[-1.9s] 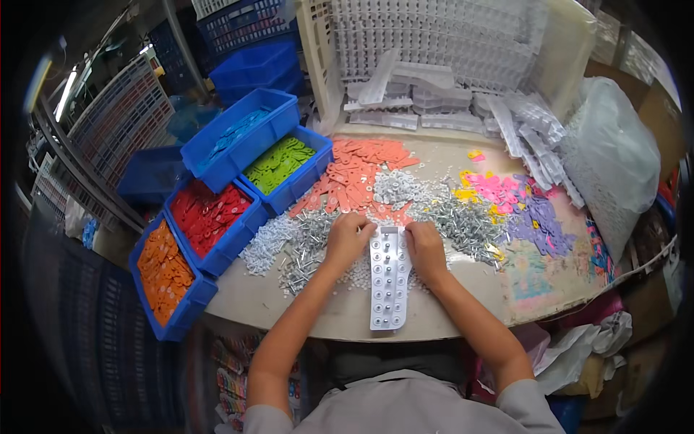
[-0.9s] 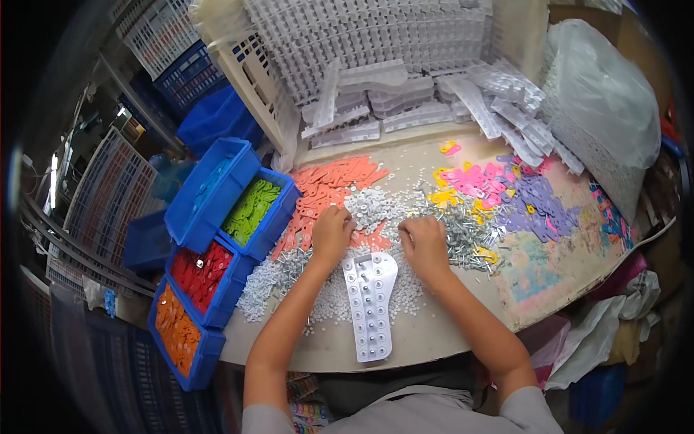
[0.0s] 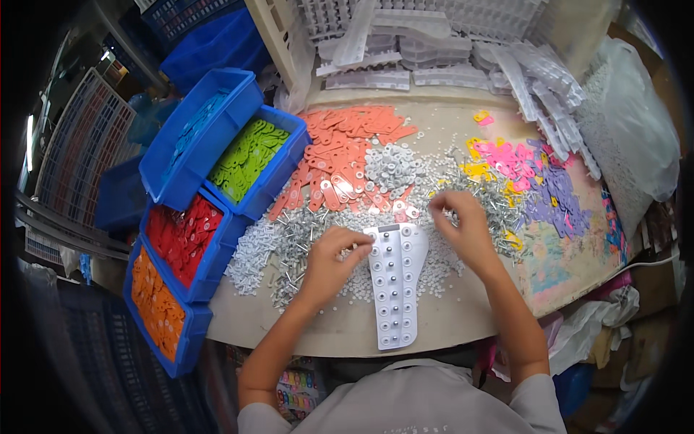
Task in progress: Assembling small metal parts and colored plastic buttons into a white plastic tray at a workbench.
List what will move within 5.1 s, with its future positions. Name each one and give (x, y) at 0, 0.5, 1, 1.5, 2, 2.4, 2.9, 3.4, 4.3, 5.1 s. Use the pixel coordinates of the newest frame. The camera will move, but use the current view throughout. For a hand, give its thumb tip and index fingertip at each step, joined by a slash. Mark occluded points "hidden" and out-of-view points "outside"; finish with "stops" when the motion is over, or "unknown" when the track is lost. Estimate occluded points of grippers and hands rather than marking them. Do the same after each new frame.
left hand: (366, 248)/(365, 242) (375, 255)/(373, 251) (374, 257)/(370, 254) (365, 189)/(361, 185) (369, 214)/(366, 208) (361, 272)/(362, 264) (362, 277)/(363, 273) (378, 273)/(380, 268) (380, 274)/(377, 266) (359, 180)/(355, 179)
right hand: (436, 214)/(437, 210) (408, 250)/(407, 245) (408, 253)/(410, 247) (417, 249)/(417, 243) (416, 184)/(420, 180) (415, 184)/(417, 180) (421, 200)/(422, 196) (414, 264)/(411, 259) (412, 266)/(411, 260) (395, 199)/(393, 193)

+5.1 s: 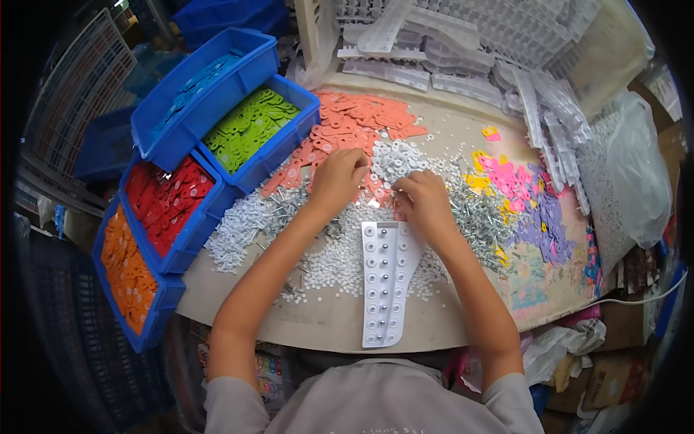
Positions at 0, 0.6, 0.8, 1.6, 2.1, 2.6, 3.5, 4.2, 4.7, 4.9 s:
left hand: (366, 169)/(363, 167) (376, 279)/(375, 273) (375, 284)/(375, 279) (337, 209)/(333, 208) (320, 187)/(319, 182) (321, 190)/(321, 183) (316, 204)/(317, 194) (370, 295)/(367, 289) (369, 298)/(370, 290) (372, 295)/(376, 288)
right hand: (399, 195)/(399, 189) (409, 231)/(410, 223) (410, 278)/(410, 273) (409, 288)/(404, 277) (406, 296)/(396, 283) (423, 231)/(420, 224) (398, 195)/(397, 189) (400, 296)/(397, 290) stops

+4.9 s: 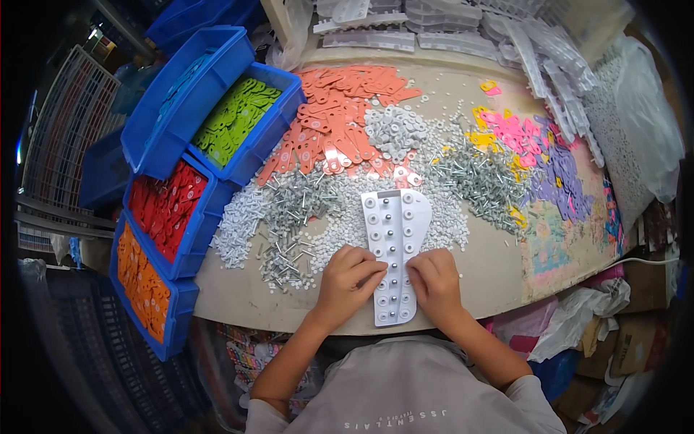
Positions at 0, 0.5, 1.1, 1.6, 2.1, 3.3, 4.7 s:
left hand: (381, 273)/(384, 265) (361, 241)/(363, 236) (397, 164)/(393, 159) (393, 228)/(393, 219) (384, 287)/(384, 283) (384, 290)/(380, 284) (381, 299)/(375, 300)
right hand: (411, 270)/(412, 263) (425, 231)/(426, 225) (416, 159)/(418, 154) (427, 264)/(429, 259) (413, 283)/(415, 278) (403, 157)/(410, 154) (413, 297)/(413, 293)

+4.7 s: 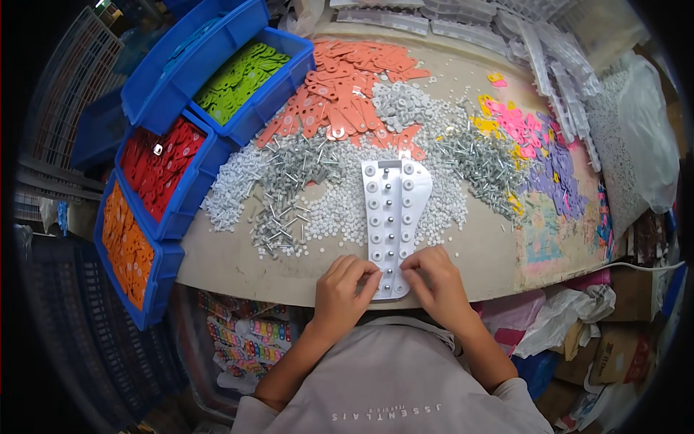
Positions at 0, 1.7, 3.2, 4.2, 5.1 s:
left hand: (375, 273)/(370, 273) (392, 132)/(385, 127) (378, 285)/(375, 281) (349, 250)/(343, 240) (159, 276)/(159, 279)
right hand: (409, 273)/(409, 268) (402, 133)/(405, 128) (407, 289)/(407, 283) (181, 163)/(189, 149) (297, 187)/(299, 182)

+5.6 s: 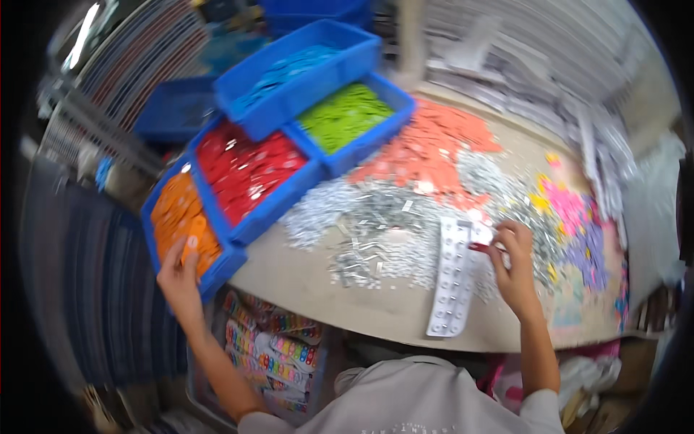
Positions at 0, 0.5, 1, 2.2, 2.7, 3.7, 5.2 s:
red xylophone bar: (480, 247) (455, 243) (458, 242) stops
orange xylophone bar: (190, 247) (398, 238) (459, 228) stops
blue xylophone bar: hidden hidden hidden hidden hidden (285, 62) (462, 256)
green xylophone bar: hidden hidden hidden hidden hidden (352, 111) (511, 288)
left hand: (189, 252)/(187, 243) (401, 233)/(401, 229) (452, 225)/(445, 221) (294, 94)/(295, 82) (297, 95)/(302, 78) (282, 70)/(278, 66) (444, 255)/(439, 252)
right hand: (490, 249)/(493, 245) (462, 244)/(467, 239) (456, 244)/(482, 211) (390, 157)/(392, 139) (347, 149)/(341, 137) (350, 123)/(353, 119) (502, 293)/(509, 270)

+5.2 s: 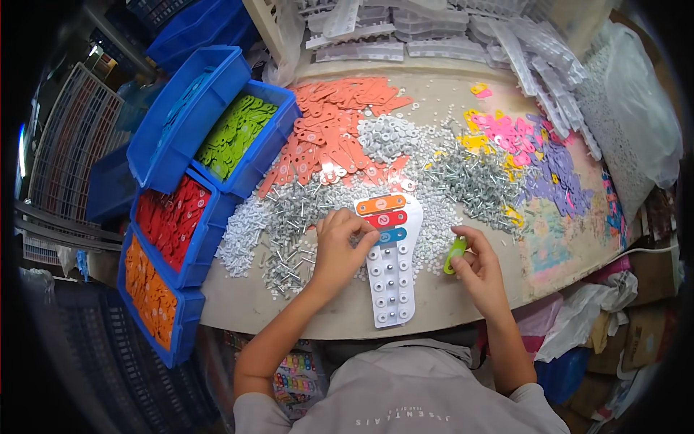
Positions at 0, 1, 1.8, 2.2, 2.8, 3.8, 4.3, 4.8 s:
green xylophone bar: (455, 255) (385, 252) stops
salmon pink xylophone bar: hidden hidden (296, 167) (302, 172) (376, 267) (393, 266) stops
yellow xylophone bar: hidden hidden hidden hidden (471, 136) (440, 268) (436, 269) (393, 284)
left hand: (374, 237)/(368, 236) (371, 251)/(350, 226) (301, 167)/(292, 159) (307, 171)/(301, 166) (362, 258)/(364, 260) (385, 265)/(370, 266) (375, 269)/(362, 263) (373, 282)/(359, 263)
right hand: (452, 259)/(454, 230) (405, 244)/(412, 246) (452, 207)/(456, 210) (479, 145)/(478, 139) (480, 145)/(481, 139) (454, 266)/(457, 269) (438, 272)/(433, 261) (395, 288)/(401, 279)

